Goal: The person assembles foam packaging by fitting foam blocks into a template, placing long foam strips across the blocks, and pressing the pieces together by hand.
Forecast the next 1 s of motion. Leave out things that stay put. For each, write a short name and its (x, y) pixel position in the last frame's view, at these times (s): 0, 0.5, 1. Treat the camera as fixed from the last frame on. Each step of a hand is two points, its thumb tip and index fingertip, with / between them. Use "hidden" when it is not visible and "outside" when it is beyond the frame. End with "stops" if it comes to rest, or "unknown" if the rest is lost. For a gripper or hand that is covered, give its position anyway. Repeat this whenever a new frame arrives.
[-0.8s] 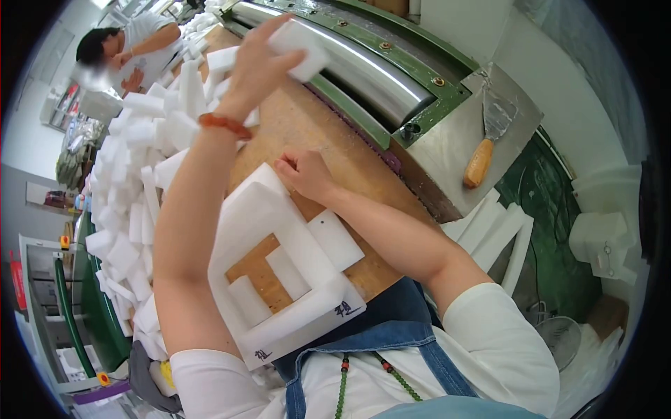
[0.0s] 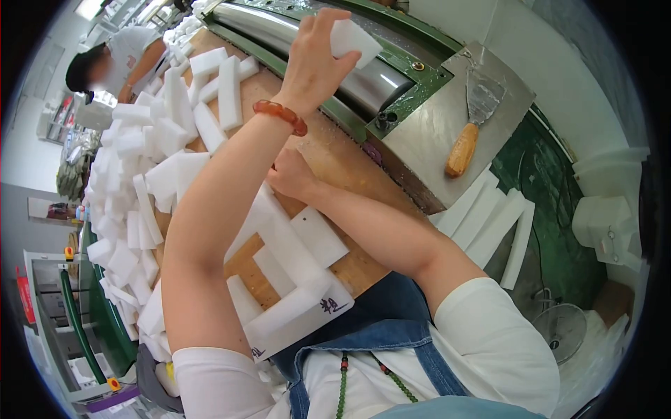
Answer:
small white foam block: (354, 42) (348, 54) (327, 86)
left hand: (348, 55)/(345, 20) (343, 68)/(335, 33) (311, 96)/(310, 54)

